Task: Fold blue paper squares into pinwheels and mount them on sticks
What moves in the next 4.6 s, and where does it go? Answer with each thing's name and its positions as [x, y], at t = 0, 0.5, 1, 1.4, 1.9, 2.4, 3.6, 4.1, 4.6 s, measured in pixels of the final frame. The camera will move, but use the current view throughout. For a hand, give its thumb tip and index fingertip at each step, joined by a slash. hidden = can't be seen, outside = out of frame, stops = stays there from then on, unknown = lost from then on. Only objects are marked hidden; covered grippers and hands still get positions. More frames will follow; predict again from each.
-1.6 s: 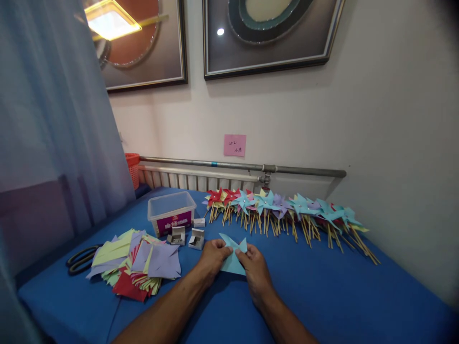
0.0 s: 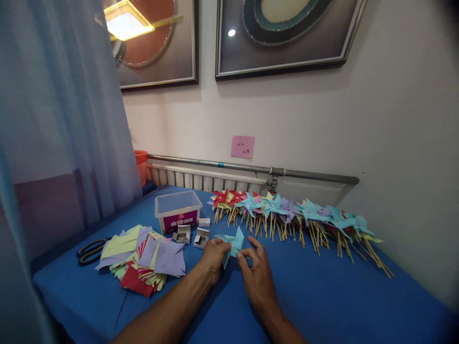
light blue paper pinwheel: [233, 245] [234, 245] [234, 244] [234, 244] [239, 253] stops
right hand: [239, 252]/[236, 257] [240, 252]/[238, 260] [239, 253]/[239, 259] [239, 249]/[243, 250] [240, 247]/[244, 240] [242, 247]/[246, 243] stops

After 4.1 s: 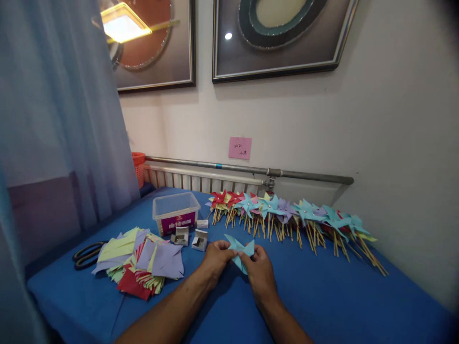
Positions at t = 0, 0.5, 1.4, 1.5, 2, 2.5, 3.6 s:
small open box of tacks: [181, 237] [181, 237] [181, 237] [181, 237] hidden hidden [191, 235]
left hand: [241, 251]/[234, 251] [242, 253]/[234, 255] [229, 243]/[227, 244] [211, 234]/[215, 233] [196, 230]/[198, 230] [178, 230]/[179, 230] [187, 238]/[189, 239]

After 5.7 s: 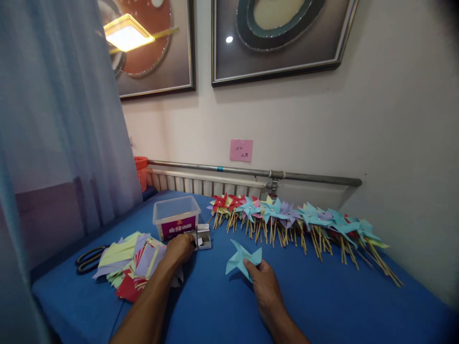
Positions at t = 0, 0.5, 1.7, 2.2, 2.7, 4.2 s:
left hand: [191, 246]/[193, 249] [186, 247]/[189, 249] [216, 260]/[222, 261] [219, 267]/[223, 270] [220, 265]/[222, 268] [224, 260]/[222, 267]
right hand: [241, 257]/[240, 256] [242, 256]/[241, 255] [250, 253]/[250, 254] stops

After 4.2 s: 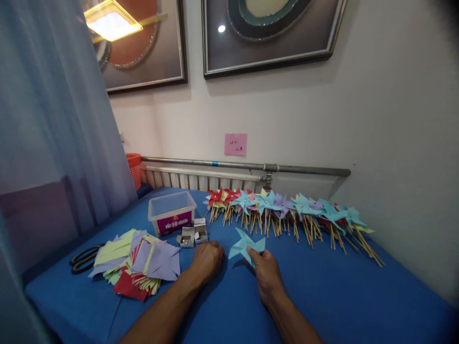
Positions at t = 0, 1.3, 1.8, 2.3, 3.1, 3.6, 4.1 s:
light blue paper pinwheel: [245, 246] [240, 250] stops
left hand: [220, 252]/[219, 259] [233, 252]/[234, 252] [231, 251]/[232, 253] [230, 250]/[231, 253] [230, 252]/[232, 255] [228, 253]/[231, 255] [230, 248]/[227, 247]
right hand: [244, 245]/[247, 246] [236, 246]/[236, 242] [234, 247]/[233, 243] [233, 249]/[232, 246] [233, 251]/[232, 249] [232, 251]/[232, 252] [234, 248]/[233, 246]

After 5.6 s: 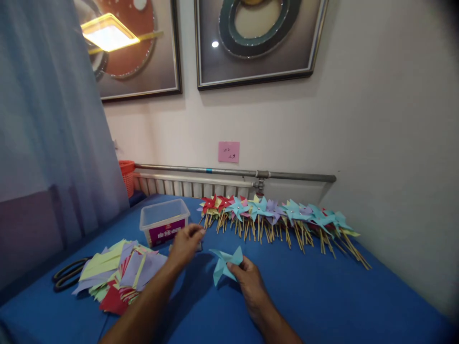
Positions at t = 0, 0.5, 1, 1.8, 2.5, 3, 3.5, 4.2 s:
light blue paper pinwheel: [227, 264] [224, 265] [226, 263] [237, 258] [238, 257] [238, 259] stops
wooden stick: hidden hidden hidden [220, 246] [226, 259] hidden hidden hidden
right hand: [226, 260]/[225, 256] [224, 263]/[223, 261] [226, 261]/[224, 257] [237, 256]/[238, 257] [238, 256]/[241, 256] [236, 257]/[237, 254] [236, 257]/[238, 255] [236, 257]/[237, 257]

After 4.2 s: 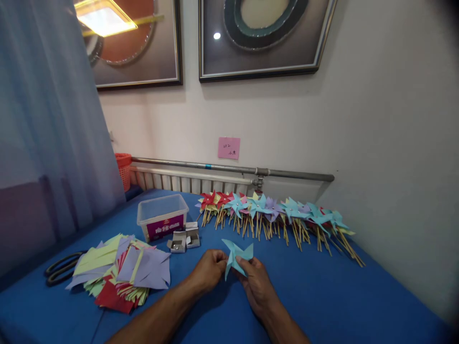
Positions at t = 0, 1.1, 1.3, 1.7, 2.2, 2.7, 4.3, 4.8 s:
light blue paper pinwheel: [236, 257] [236, 254] [234, 254] [234, 254] [234, 253] [235, 253] [247, 240] [219, 196]
wooden stick: hidden hidden hidden hidden hidden hidden [232, 253] [212, 211]
small metal thumbtack: hidden hidden hidden hidden hidden hidden [247, 240] [219, 196]
left hand: [232, 262]/[228, 267] [234, 259]/[230, 268] [234, 259]/[228, 268] [233, 258]/[227, 267] [234, 259]/[227, 268] [236, 259]/[227, 269] [219, 259]/[223, 262] [212, 219]/[215, 220]
right hand: [235, 254]/[236, 254] [232, 253]/[235, 251] [231, 253]/[234, 249] [231, 252]/[233, 250] [233, 252]/[233, 250] [233, 252]/[234, 250] [251, 242]/[253, 244] [235, 247]/[238, 248]

